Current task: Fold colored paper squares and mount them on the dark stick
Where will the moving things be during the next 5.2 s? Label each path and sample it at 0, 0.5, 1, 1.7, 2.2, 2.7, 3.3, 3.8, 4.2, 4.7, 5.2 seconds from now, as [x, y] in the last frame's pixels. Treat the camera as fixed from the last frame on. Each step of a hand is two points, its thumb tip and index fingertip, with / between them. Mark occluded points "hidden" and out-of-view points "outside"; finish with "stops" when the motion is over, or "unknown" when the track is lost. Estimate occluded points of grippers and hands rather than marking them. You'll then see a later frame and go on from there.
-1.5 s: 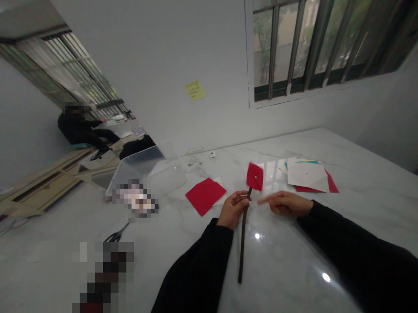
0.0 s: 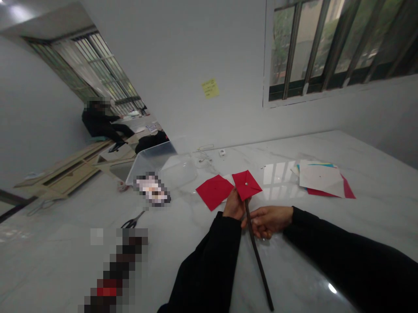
red paper square: [246, 185] [249, 187] [251, 185] [257, 185] [252, 185] [249, 186] [249, 187] [249, 188] [259, 192] [257, 193] [261, 192]
dark stick: [257, 252] [266, 253] [268, 253] [265, 243] stops
left hand: [245, 184]/[246, 188] [249, 186]/[249, 184] [252, 188]/[251, 185] [243, 181]/[243, 178] [252, 192]/[247, 179] [248, 190]/[241, 177] [247, 189]/[240, 178] [248, 189]/[240, 178] [253, 189]/[251, 182] [245, 185]/[249, 183] [246, 186]/[242, 187]
right hand: [254, 223]/[245, 226] [257, 189]/[258, 196] [259, 189]/[261, 195] [264, 186]/[265, 192] [268, 183]/[267, 188] [281, 187]/[277, 185] [278, 184]/[275, 183] [273, 176]/[270, 174] [260, 189]/[266, 168] [270, 189]/[270, 184] [269, 191]/[265, 185]

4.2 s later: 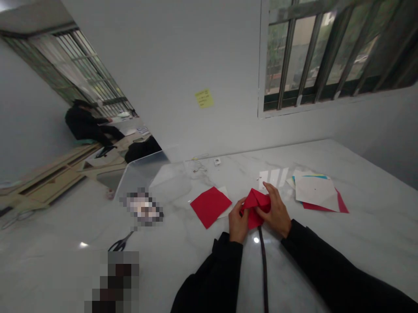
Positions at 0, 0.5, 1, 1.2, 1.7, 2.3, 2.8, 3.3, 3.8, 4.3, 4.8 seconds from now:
red paper square: [256, 207] [254, 209] [258, 207] [259, 207] [254, 209] [209, 197] [213, 202] [211, 208] stops
white paper square: [315, 191] [315, 191] [315, 191] [315, 191] [315, 191] [315, 191] [315, 191] [315, 191] [315, 191] [327, 193] [307, 191]
left hand: [250, 206]/[249, 197] [242, 202]/[246, 199] [243, 202]/[239, 203] [242, 202]/[238, 207] [236, 200]/[232, 201] [204, 198]/[203, 186] [212, 209]/[204, 199] [164, 210]/[148, 213] [185, 202]/[167, 193] [243, 209]/[245, 205] [239, 208]/[241, 205]
right hand: [257, 206]/[263, 183] [268, 205]/[267, 199] [266, 207]/[262, 199] [267, 204]/[263, 199] [269, 207]/[264, 196] [270, 202]/[267, 185] [268, 205]/[263, 193] [267, 205]/[262, 196] [267, 205]/[261, 198] [292, 188]/[292, 181] [300, 193]/[300, 189]

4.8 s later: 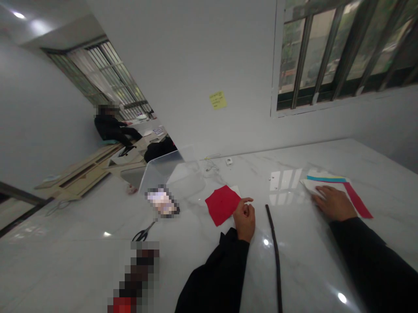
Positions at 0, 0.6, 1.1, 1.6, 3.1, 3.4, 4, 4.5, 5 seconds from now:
white paper square: [323, 191] [309, 186] [284, 209] [277, 214] [273, 221] [276, 211] [277, 204] [268, 208] [261, 201]
left hand: [251, 206]/[253, 202] [255, 204]/[257, 202] [261, 206]/[259, 198] [265, 213]/[265, 201] [272, 217]/[268, 208] [261, 206]/[260, 195] [277, 223]/[275, 212] [268, 211]/[258, 195] [265, 210]/[249, 191]
right hand: [315, 193]/[315, 189] [326, 183]/[317, 187] [285, 200]/[282, 199] [280, 205]/[277, 200] [274, 217]/[270, 214] [277, 207]/[276, 208] [276, 204]/[275, 205] [277, 204]/[273, 205] [270, 219]/[274, 223]

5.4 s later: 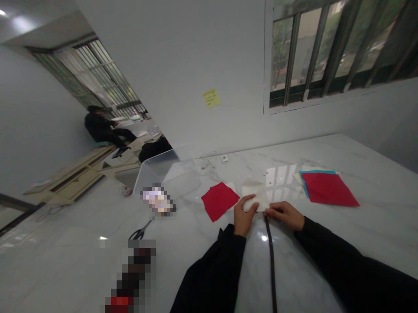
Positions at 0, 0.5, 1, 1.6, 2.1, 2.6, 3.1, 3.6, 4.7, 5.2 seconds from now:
white paper square: [254, 197] [255, 198] [260, 200] [264, 205] [260, 204] [261, 196] [260, 194] [254, 194] [260, 197] [263, 204]
left hand: [257, 203]/[255, 196] [258, 203]/[254, 202] [262, 207]/[254, 199] [266, 212]/[253, 192] [257, 203]/[246, 192] [258, 203]/[251, 196] [255, 201]/[247, 195] [256, 203]/[251, 197] [246, 195]/[253, 195] [263, 205]/[261, 199]
right hand: [266, 210]/[267, 219] [267, 208]/[265, 217] [266, 211]/[269, 215] [278, 191]/[271, 198] [268, 208]/[270, 212] [268, 207]/[268, 207] [268, 205]/[271, 213] [269, 203]/[271, 203] [267, 202]/[268, 208] [266, 204]/[264, 207]

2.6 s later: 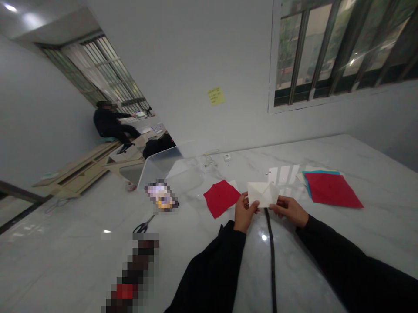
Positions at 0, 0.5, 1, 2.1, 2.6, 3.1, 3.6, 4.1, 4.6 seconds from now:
white paper square: [263, 194] [262, 192] [256, 192] [262, 196] [265, 202] stops
left hand: [260, 201]/[252, 194] [257, 199]/[249, 193] [258, 201]/[252, 195] [248, 192]/[255, 193] [265, 203]/[263, 198] [261, 199]/[263, 199] [263, 203]/[264, 202] [267, 208]/[265, 204] [257, 199]/[263, 205]

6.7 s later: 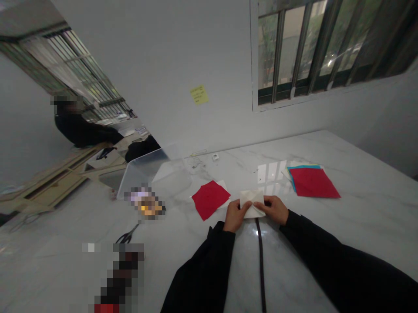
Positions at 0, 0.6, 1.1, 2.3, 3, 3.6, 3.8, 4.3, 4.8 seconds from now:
white paper square: [252, 203] [248, 201] [244, 198] [244, 198] [250, 203] stops
left hand: [252, 201]/[253, 200] [248, 199]/[248, 200] [243, 197]/[245, 200] [243, 197]/[244, 197] [250, 201]/[250, 200] stops
right hand: [255, 203]/[252, 204] [255, 210]/[259, 216] [254, 208]/[260, 214] [257, 200]/[260, 211] [256, 203]/[255, 207] [256, 200]/[253, 201] [256, 201]/[252, 202] [263, 183]/[264, 180] [262, 179]/[262, 180]

